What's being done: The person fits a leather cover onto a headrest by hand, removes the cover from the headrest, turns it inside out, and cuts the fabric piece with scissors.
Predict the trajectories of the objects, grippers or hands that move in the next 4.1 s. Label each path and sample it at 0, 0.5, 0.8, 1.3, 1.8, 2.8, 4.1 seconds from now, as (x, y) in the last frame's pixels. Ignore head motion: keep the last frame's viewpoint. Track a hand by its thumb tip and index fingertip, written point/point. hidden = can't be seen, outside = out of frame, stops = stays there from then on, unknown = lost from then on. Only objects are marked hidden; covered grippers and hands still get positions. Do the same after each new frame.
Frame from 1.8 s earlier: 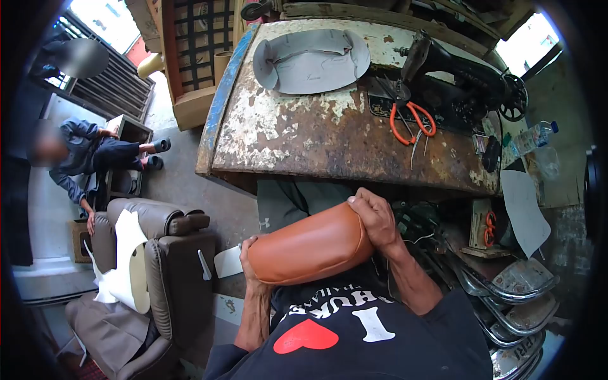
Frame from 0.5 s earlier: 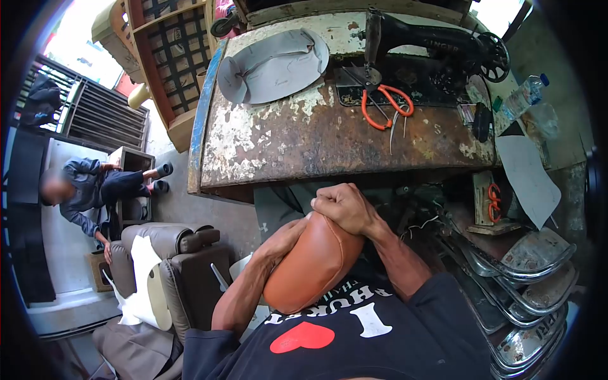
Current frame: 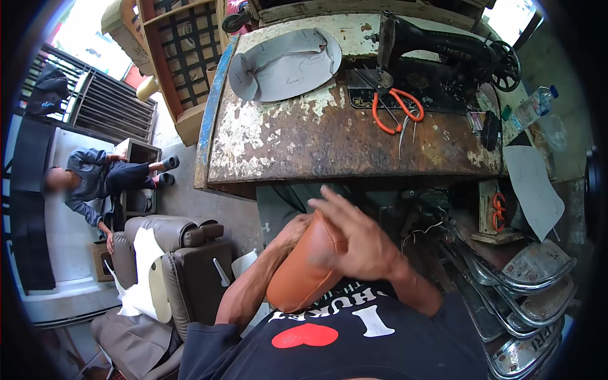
headrest with brown leather cover: (306, 264) (320, 262) (312, 261) (312, 260) (289, 255) (253, 254) (227, 261)
left hand: (325, 207)/(338, 220) (330, 211)/(337, 226) (285, 213)/(284, 230) (284, 221)/(288, 227) (274, 244)/(255, 215) (210, 238)/(220, 226) (190, 273)/(192, 257)
right hand: (318, 235)/(321, 206) (333, 221)/(337, 199) (321, 232)/(328, 192) (302, 211)/(314, 220) (267, 196)/(273, 200) (283, 293)/(281, 232) (255, 239)/(243, 218)

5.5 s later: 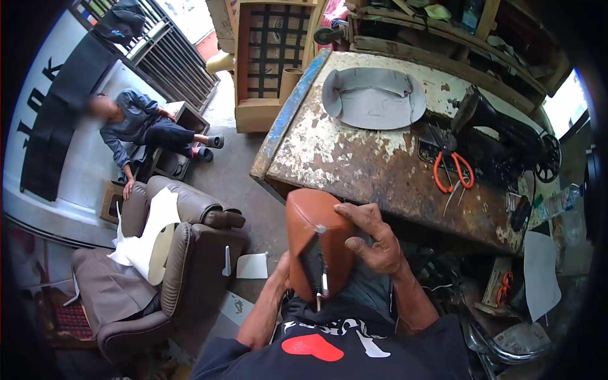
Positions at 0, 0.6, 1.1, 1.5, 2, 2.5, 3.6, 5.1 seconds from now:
headrest with brown leather cover: (319, 242) (330, 237) (301, 232) (299, 243) (297, 245) (311, 242) (325, 223) (324, 220)
left hand: (301, 239)/(319, 240) (292, 216)/(289, 201) (252, 212)/(259, 204) (244, 248)/(250, 237) (246, 259)/(252, 249) (261, 256)/(262, 247) (289, 223)/(288, 200) (310, 235)/(304, 210)
right hand: (343, 248)/(339, 212) (341, 239)/(339, 214) (337, 230)/(329, 210) (345, 202)/(321, 209) (341, 251)/(348, 222) (351, 254)/(364, 230) (374, 241)/(369, 222) (361, 248)/(369, 224)

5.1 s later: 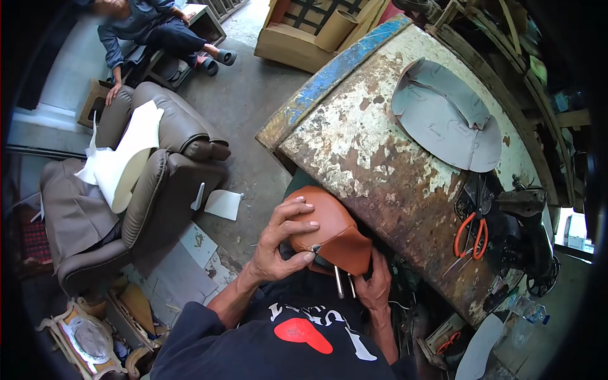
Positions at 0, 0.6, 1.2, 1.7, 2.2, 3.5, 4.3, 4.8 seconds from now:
headrest with brown leather cover: (329, 231) (325, 233) (337, 235) (329, 234) (333, 233) (319, 282) (329, 279) (336, 280)
left hand: (311, 256)/(316, 227) (309, 253)/(315, 224) (302, 232)/(300, 197) (294, 241)/(300, 194) (308, 227)/(303, 200) (308, 267)/(304, 243) (327, 242)/(317, 237) (338, 269)/(340, 251)
right hand: (352, 268)/(371, 245) (373, 314)/(395, 273) (371, 291)/(376, 277) (364, 259)/(369, 241) (326, 282)/(337, 270) (339, 275)/(348, 261) (351, 251)/(360, 254) (345, 281)/(365, 261)

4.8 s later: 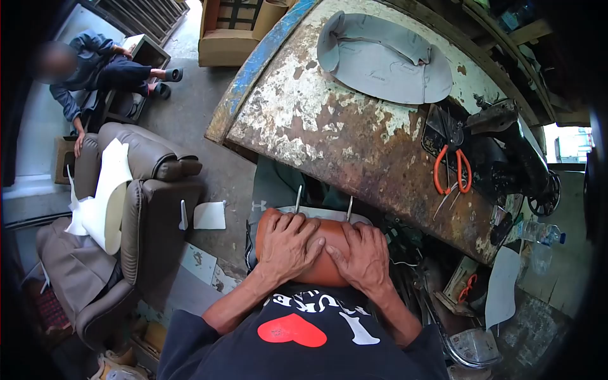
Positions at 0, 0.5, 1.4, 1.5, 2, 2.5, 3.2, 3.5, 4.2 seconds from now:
headrest with brown leather cover: (321, 252) (325, 250) (293, 270) (293, 273) (300, 268) (311, 271) (301, 269) (307, 255) (310, 255)
left hand: (320, 240)/(316, 221) (326, 230)/(322, 217) (254, 223)/(271, 226) (263, 231)/(276, 231) (271, 229)/(282, 225) (327, 218)/(322, 227) (310, 259)/(291, 220) (296, 233)/(298, 217) (309, 261)/(304, 230)
right hand: (330, 249)/(345, 224) (335, 243)/(350, 225) (295, 291)/(321, 233) (284, 284)/(320, 224) (312, 250)/(320, 233) (320, 272)/(336, 232) (312, 254)/(299, 229) (310, 223)/(304, 218) (323, 232)/(316, 215)

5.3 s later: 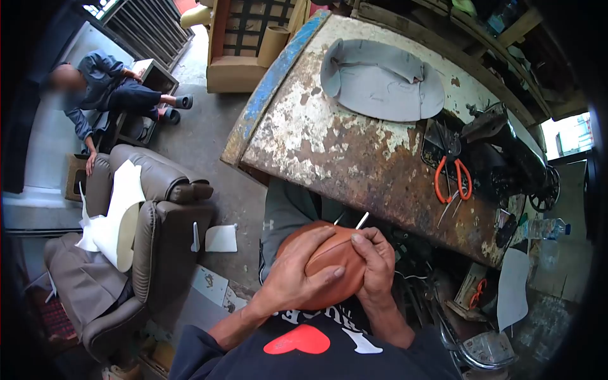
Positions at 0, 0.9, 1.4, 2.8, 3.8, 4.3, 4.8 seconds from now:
headrest with brown leather cover: (321, 264) (282, 266) (272, 263) (304, 268) (328, 284) (307, 281) (286, 265)
left hand: (339, 271)/(329, 230) (283, 278)/(275, 228) (264, 271)/(261, 237) (243, 229)/(259, 225) (326, 262)/(319, 257) (309, 262)/(302, 253) (221, 231)/(236, 239)
right hand: (354, 236)/(353, 237) (308, 262)/(308, 246) (322, 232)/(324, 218) (367, 264)/(363, 226) (329, 283)/(337, 247) (312, 270)/(310, 252) (293, 246)/(294, 223)

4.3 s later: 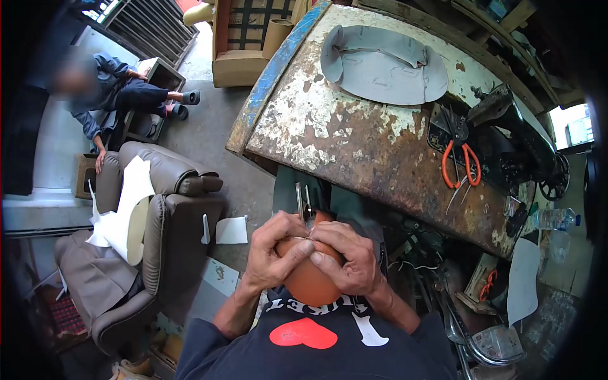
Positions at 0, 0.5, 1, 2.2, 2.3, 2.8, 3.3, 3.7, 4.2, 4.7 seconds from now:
headrest with brown leather cover: (310, 266) (290, 251) (308, 255) (294, 249) (292, 252) (296, 260) (298, 261) (309, 272) (325, 267) (317, 263)
left hand: (312, 246)/(306, 238) (226, 217)/(241, 226) (274, 214)/(286, 210) (272, 204)/(281, 197) (268, 214)/(276, 204) (279, 225)/(281, 209) (286, 234)/(279, 209) (304, 238)/(300, 235) (330, 221)/(327, 196) (308, 213)/(315, 199)
right hand: (315, 255)/(313, 236) (297, 231)/(299, 209) (311, 233)/(320, 223) (289, 203)/(290, 175) (284, 217)/(279, 186) (293, 218)/(284, 205) (297, 220)/(293, 203) (327, 235)/(332, 229) (333, 226)/(336, 201) (339, 218)/(338, 207)

